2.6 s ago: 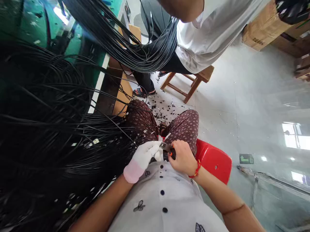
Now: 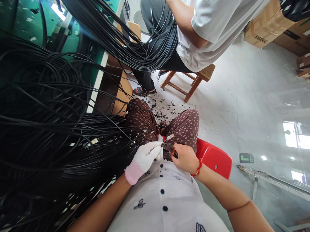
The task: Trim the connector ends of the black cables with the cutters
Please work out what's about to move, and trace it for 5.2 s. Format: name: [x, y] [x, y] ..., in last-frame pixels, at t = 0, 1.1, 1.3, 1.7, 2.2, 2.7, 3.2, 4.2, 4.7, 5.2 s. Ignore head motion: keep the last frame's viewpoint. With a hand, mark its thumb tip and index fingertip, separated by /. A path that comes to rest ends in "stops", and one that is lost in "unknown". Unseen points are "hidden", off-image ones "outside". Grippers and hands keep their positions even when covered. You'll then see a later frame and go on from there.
left hand: [161, 147]/[164, 152] [162, 149]/[163, 155] [162, 148]/[163, 155] [162, 147]/[163, 156] [161, 148]/[164, 146] [162, 148]/[164, 149] [162, 148]/[164, 146] [159, 150]/[163, 147] [162, 149]/[162, 157] [161, 150]/[165, 151]

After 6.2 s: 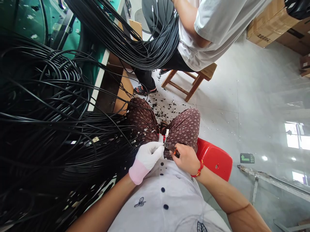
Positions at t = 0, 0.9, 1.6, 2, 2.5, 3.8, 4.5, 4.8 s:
cutters with black and orange handles: [173, 150] [173, 154] [175, 151] [173, 154] [172, 156] [174, 156] stops
left hand: [163, 148]/[161, 157] [162, 150]/[166, 151] [164, 149]/[166, 154] [161, 150]/[165, 149] stops
right hand: [172, 151]/[176, 153] [172, 158]/[175, 156] [173, 153]/[176, 156] [172, 158]/[175, 156] [172, 160]/[175, 159] [173, 161]/[177, 158] [175, 159]/[177, 161] [173, 158]/[177, 158]

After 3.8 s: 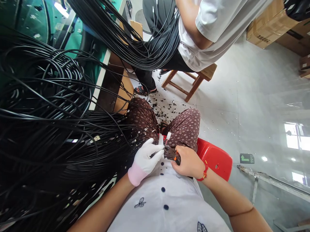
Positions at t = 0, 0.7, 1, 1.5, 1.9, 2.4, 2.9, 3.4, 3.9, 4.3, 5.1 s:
cutters with black and orange handles: [174, 155] [175, 155] [175, 154] [174, 157] [173, 158] [181, 146] [181, 145] [172, 150] [171, 153] stops
left hand: [162, 151]/[166, 151] [162, 151]/[166, 151] [161, 150]/[165, 150] [159, 151]/[165, 149] [159, 152]/[165, 150] [161, 153]/[165, 151] [163, 151]/[161, 161] [158, 149]/[160, 144] [160, 150]/[164, 147] stops
right hand: [173, 160]/[177, 158] [175, 159]/[177, 160] [173, 158]/[177, 157] [175, 163]/[178, 162] [172, 164]/[176, 165] [174, 142]/[173, 143] [174, 141]/[173, 141] [170, 154]/[172, 150] [172, 157]/[173, 155] [171, 156]/[173, 156] [172, 157]/[176, 155]

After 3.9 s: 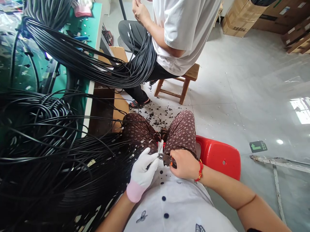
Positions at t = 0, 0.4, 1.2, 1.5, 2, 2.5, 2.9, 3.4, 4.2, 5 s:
cutters with black and orange handles: [170, 160] [170, 160] [172, 160] [173, 162] [173, 161] [173, 160] [174, 159] [173, 160] [177, 157] [178, 153]
left hand: [156, 160]/[161, 156] [156, 160]/[161, 156] [158, 160]/[161, 157] [158, 161]/[162, 159] [161, 159]/[161, 171] [160, 160]/[164, 160] [160, 161]/[164, 165] [160, 161]/[160, 169] [162, 160]/[166, 159] [157, 160]/[161, 156]
right hand: [171, 164]/[173, 162] [171, 163]/[173, 163] [172, 164]/[175, 161] [174, 166]/[176, 164] [172, 164]/[175, 165] [173, 162]/[175, 160] [173, 161]/[176, 159] [173, 161]/[175, 161] [168, 152]/[168, 152] [169, 155]/[171, 153]

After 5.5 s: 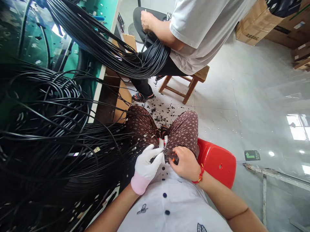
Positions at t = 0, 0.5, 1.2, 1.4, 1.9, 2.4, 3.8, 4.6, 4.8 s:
cutters with black and orange handles: [173, 156] [173, 157] [173, 157] [173, 157] [174, 159] [173, 159] [183, 144] [169, 148] [169, 149]
black cable with white connector: [164, 150] [162, 150] [163, 150] [163, 150] [163, 151] [163, 151] [167, 144] [165, 142] [163, 141]
left hand: [159, 155]/[164, 150] [159, 155]/[164, 151] [160, 154]/[164, 151] [160, 154]/[163, 150] [159, 155]/[163, 151] [159, 155]/[162, 151] [162, 144]/[166, 155] [163, 146]/[163, 155] [160, 146]/[163, 144]
right hand: [172, 158]/[172, 156] [171, 158]/[174, 160] [172, 160]/[175, 161] [172, 160]/[176, 160] [172, 162]/[175, 163] [172, 162]/[175, 165] [175, 137]/[175, 138] [167, 154]/[167, 149] [169, 153]/[168, 148]

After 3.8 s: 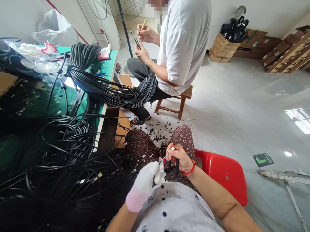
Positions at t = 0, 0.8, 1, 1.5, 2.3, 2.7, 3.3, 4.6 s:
cutters with black and orange handles: [176, 157] [166, 164] [167, 164] [168, 167] [170, 166] [169, 168] stops
left hand: [158, 160]/[163, 171] [158, 162]/[160, 171] [157, 163]/[160, 161] [156, 166]/[157, 160] [156, 163]/[158, 157] [158, 164]/[162, 160] [157, 166]/[160, 160] [159, 165]/[165, 162]
right hand: [168, 151]/[169, 153] [166, 170]/[165, 165] [167, 169]/[166, 164] [168, 171]/[169, 168] [169, 170]/[171, 168] [168, 172]/[170, 168] [169, 172]/[171, 172] [170, 172]/[172, 171]

